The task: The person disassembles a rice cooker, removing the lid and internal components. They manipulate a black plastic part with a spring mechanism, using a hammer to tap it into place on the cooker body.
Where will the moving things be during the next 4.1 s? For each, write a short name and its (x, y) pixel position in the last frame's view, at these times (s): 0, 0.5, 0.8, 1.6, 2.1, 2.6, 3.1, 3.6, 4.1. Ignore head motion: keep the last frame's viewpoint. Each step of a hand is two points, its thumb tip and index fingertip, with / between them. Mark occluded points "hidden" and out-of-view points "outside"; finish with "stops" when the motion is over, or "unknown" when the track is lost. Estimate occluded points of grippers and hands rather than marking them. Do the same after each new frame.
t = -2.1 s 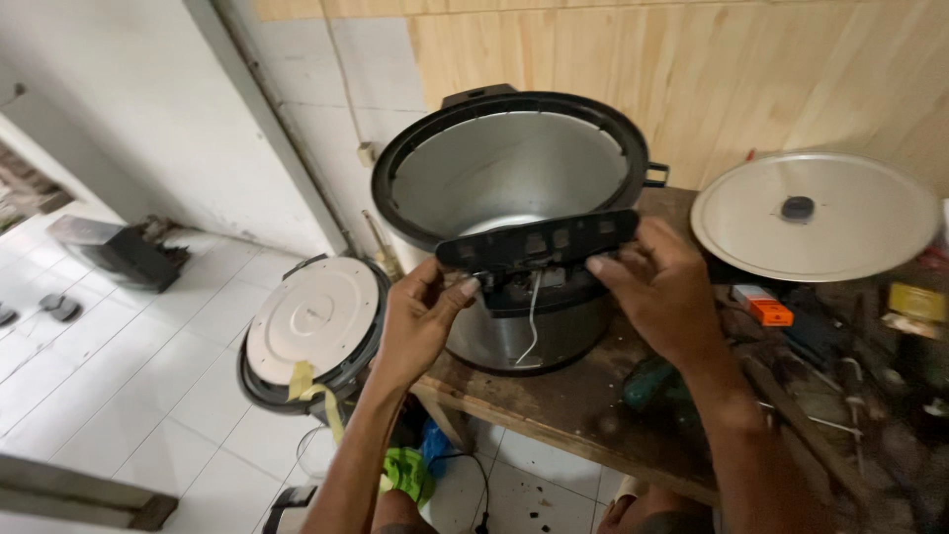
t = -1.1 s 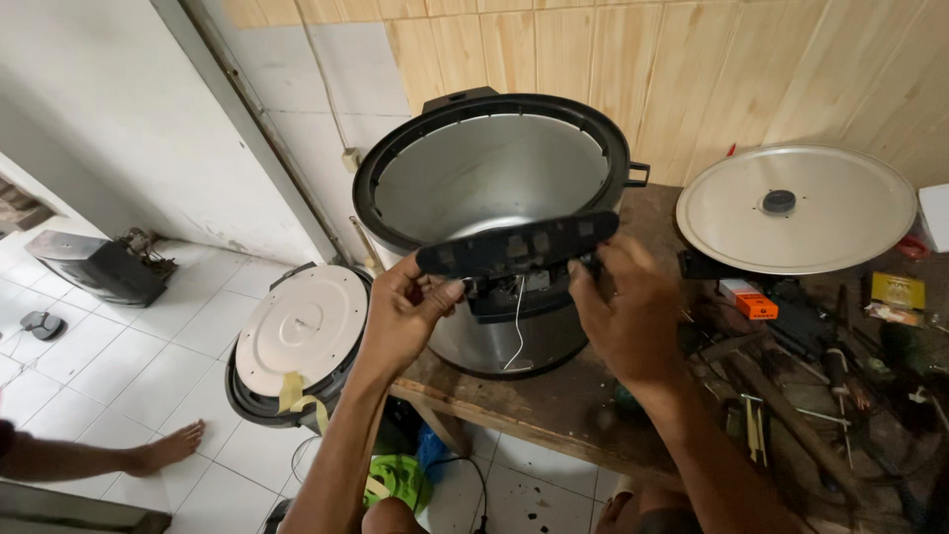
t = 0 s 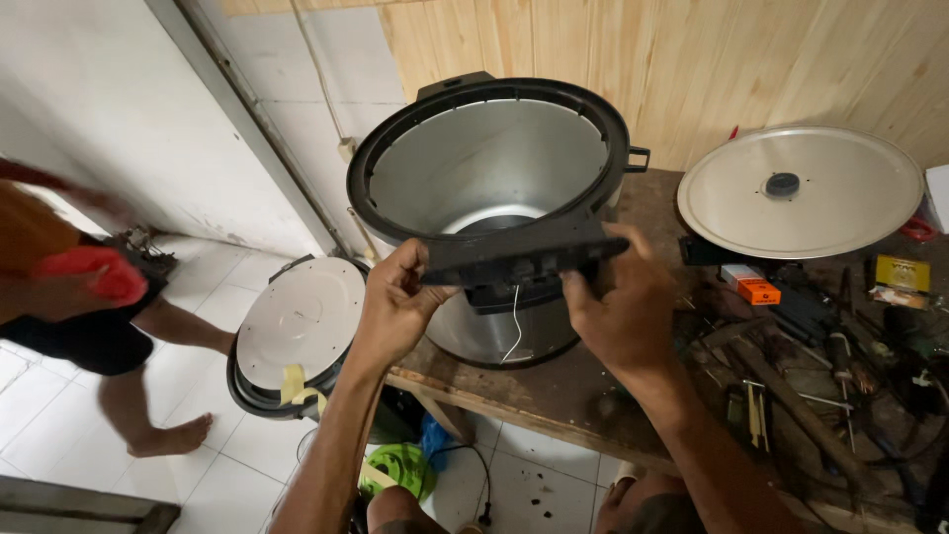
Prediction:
black plastic hinge cover: (519, 257) (518, 257) (509, 231) (515, 255) (529, 256) (523, 251) (499, 203) (507, 216) (514, 245)
left hand: (455, 286)/(443, 281) (455, 282)/(442, 281) (457, 280)/(448, 283) (459, 286)/(448, 284) (462, 292)/(450, 285) (467, 286)/(454, 269) (457, 255)/(449, 277) (461, 283)/(448, 276) (465, 289)/(454, 283)
right hand: (571, 279)/(580, 269) (575, 272)/(587, 258) (573, 259)/(586, 247) (575, 273)/(591, 247) (579, 268)/(589, 263) (585, 263)/(590, 270) (573, 247)/(598, 241) (597, 262)/(592, 239) (592, 266)/(592, 245)

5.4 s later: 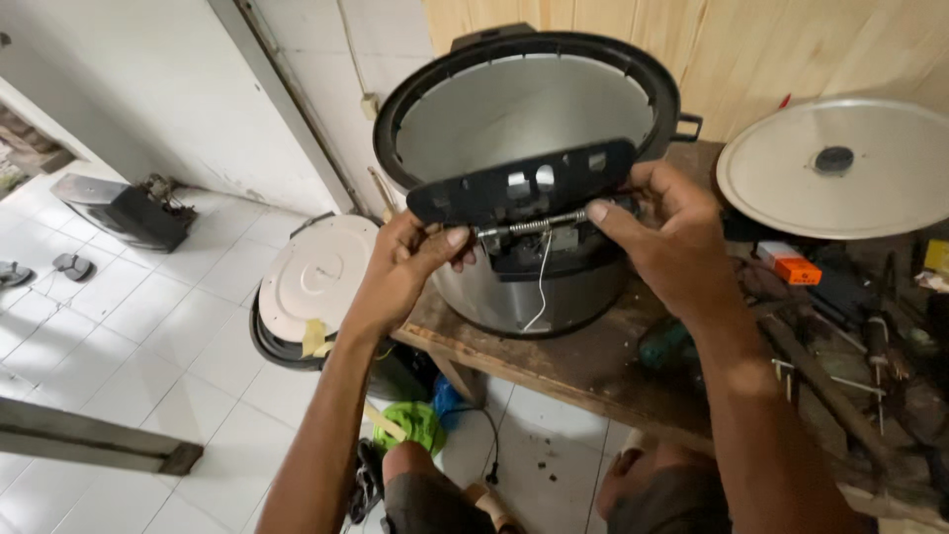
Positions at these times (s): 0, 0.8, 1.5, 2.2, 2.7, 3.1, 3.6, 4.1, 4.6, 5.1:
black plastic hinge cover: (523, 187) (540, 158) (523, 118) (779, 253) (687, 261) (679, 269) stops
hammer with wooden handle: (805, 366) (805, 366) (805, 366) (805, 366) (805, 366) (808, 375) (822, 372) (532, 390) (562, 331) (581, 318)
left hand: (466, 243)/(471, 232) (461, 220)/(460, 220) (468, 195)/(467, 199) (482, 265)/(496, 225) (498, 263)/(507, 219) (567, 279)/(561, 233) (560, 276)/(542, 212) (537, 267)/(538, 223) (536, 267)/(535, 223) (531, 276)/(536, 226)
right hand: (598, 214)/(602, 189) (618, 175)/(612, 140) (658, 235)/(680, 179) (772, 298)/(782, 303) (649, 296)/(661, 274) (765, 360)/(799, 343) (803, 344)/(848, 342) (501, 411)/(498, 350) (516, 376)/(523, 323) (528, 360)/(528, 318)

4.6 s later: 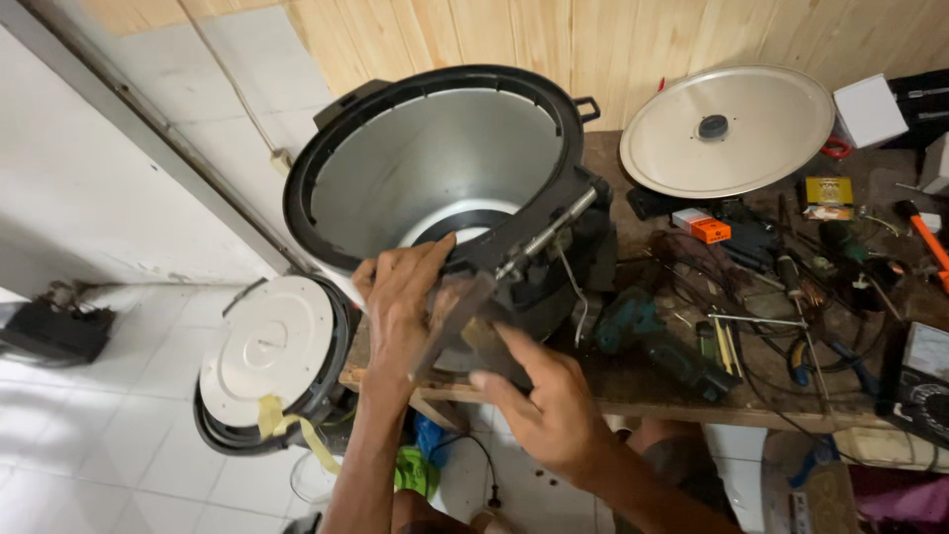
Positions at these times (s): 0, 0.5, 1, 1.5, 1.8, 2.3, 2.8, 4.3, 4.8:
black plastic hinge cover: (603, 261) (603, 261) (603, 261) (603, 261) (603, 261) (603, 261) (603, 261) (493, 167) (446, 200)
large open rice cooker body: (445, 212) (441, 201) (446, 215) (444, 202) (450, 217) (448, 202) (418, 213) (430, 214) (430, 214)
hammer with wooden handle: (489, 352) (508, 333) (480, 398) (519, 333) (511, 385) (531, 371) (746, 321) hidden hidden
left hand: (464, 290)/(455, 247) (461, 300)/(455, 250) (458, 302)/(461, 253) (465, 303)/(461, 254) (466, 299)/(460, 254) (472, 303)/(465, 258) (390, 302)/(388, 267) (377, 301)/(351, 249) (398, 303)/(375, 270)
right hand: (469, 402)/(465, 347) (475, 384)/(468, 342) (475, 394)/(460, 346) (480, 386)/(475, 366) (484, 381)/(472, 330) (493, 423)/(485, 371) (716, 331)/(733, 321) (570, 199)/(553, 179) (512, 215)/(488, 185)

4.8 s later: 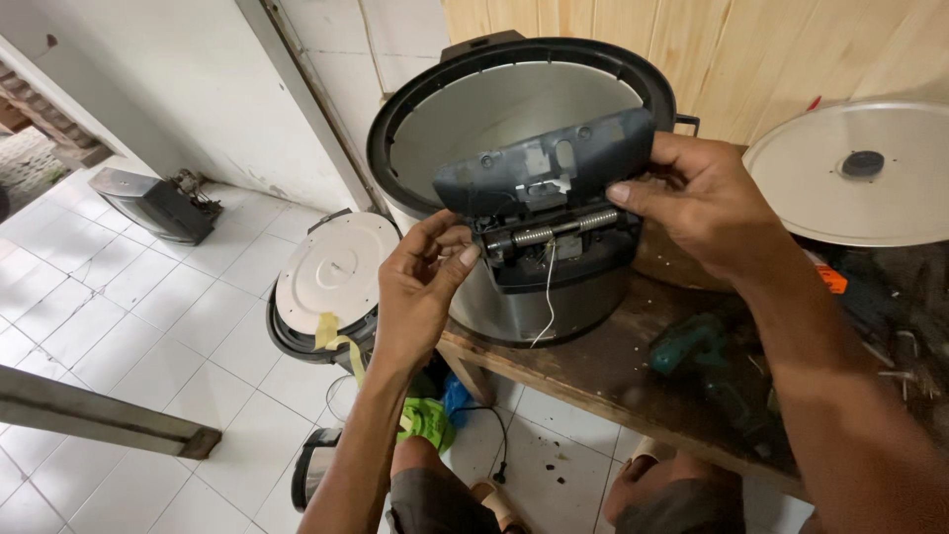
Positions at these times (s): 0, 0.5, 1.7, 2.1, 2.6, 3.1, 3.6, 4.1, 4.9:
left hand: (475, 261)/(460, 224) (481, 260)/(464, 230) (475, 250)/(473, 232) (482, 249)/(473, 238) (484, 258)/(478, 232) (469, 245)/(453, 204) (477, 240)/(461, 196) (477, 241)/(468, 202) (479, 248)/(474, 208)
right hand: (613, 201)/(596, 165) (624, 207)/(610, 167) (619, 186)/(615, 179) (614, 176)/(618, 180) (633, 185)/(629, 177) (626, 183)/(624, 173) (623, 178)/(620, 170) (619, 179)/(616, 168) (666, 228)/(657, 205)

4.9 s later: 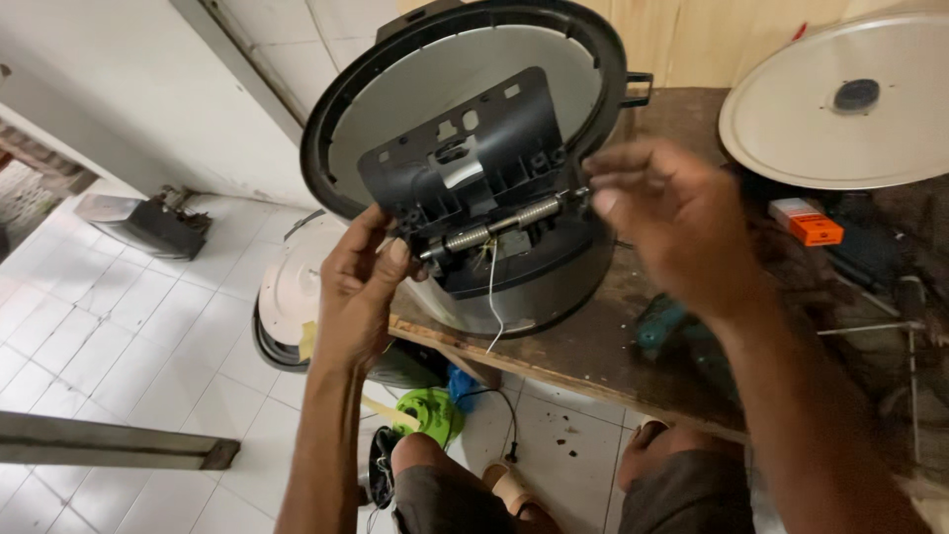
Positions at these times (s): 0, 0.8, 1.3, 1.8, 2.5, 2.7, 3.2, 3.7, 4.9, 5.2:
black plastic hinge cover: (464, 157) (461, 163) (473, 174) (485, 193) (480, 189) (475, 180) (467, 167) (463, 172) (461, 158) (465, 183)
left hand: (405, 253)/(402, 207) (402, 260)/(398, 203) (406, 264)/(396, 203) (416, 257)/(393, 201) (412, 251)/(413, 233) (410, 248)/(409, 250) (409, 249)/(409, 218) (401, 253)/(403, 232) (417, 285)/(401, 264) (417, 287)/(405, 269)
right hand: (603, 206)/(592, 181) (565, 217)/(576, 202) (560, 219)/(577, 183) (556, 222)/(572, 209) (558, 212)/(573, 212) (563, 208)/(579, 221) (521, 323)/(519, 288) (374, 512)/(353, 442) (546, 201)/(574, 203) (549, 231)/(581, 225)

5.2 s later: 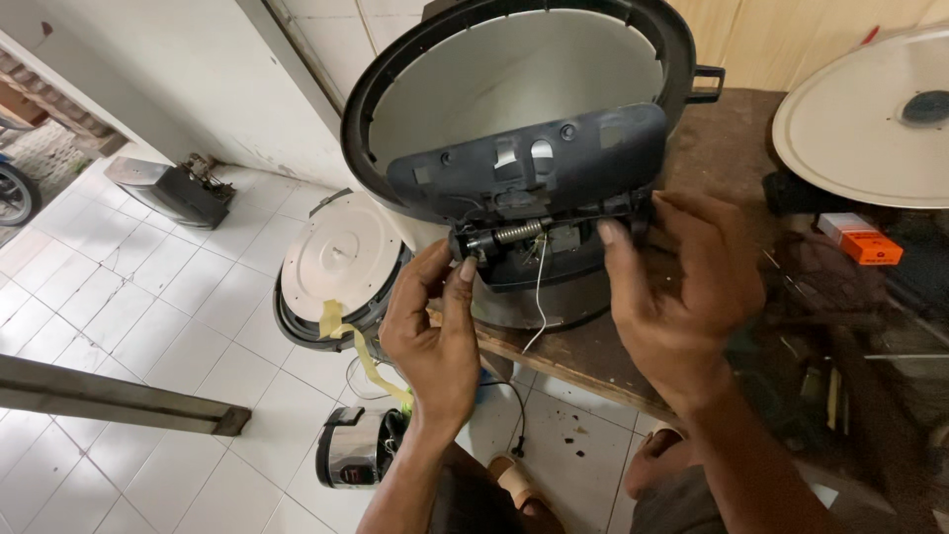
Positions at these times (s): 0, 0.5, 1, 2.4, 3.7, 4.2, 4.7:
black plastic hinge cover: (528, 169) (525, 144) (520, 144) (550, 230) (562, 335) (546, 297) (555, 295)
left hand: (466, 273)/(454, 254) (478, 275)/(465, 264) (482, 275)/(464, 260) (461, 278)/(434, 249) (451, 309)/(457, 297) (447, 303)/(443, 265) (446, 296)/(446, 257)
right hand: (613, 227)/(649, 222) (615, 193)/(640, 199) (614, 222)/(652, 193) (620, 209)/(627, 136) (597, 336)/(594, 327) (585, 286)/(594, 295) (602, 282)/(611, 259)

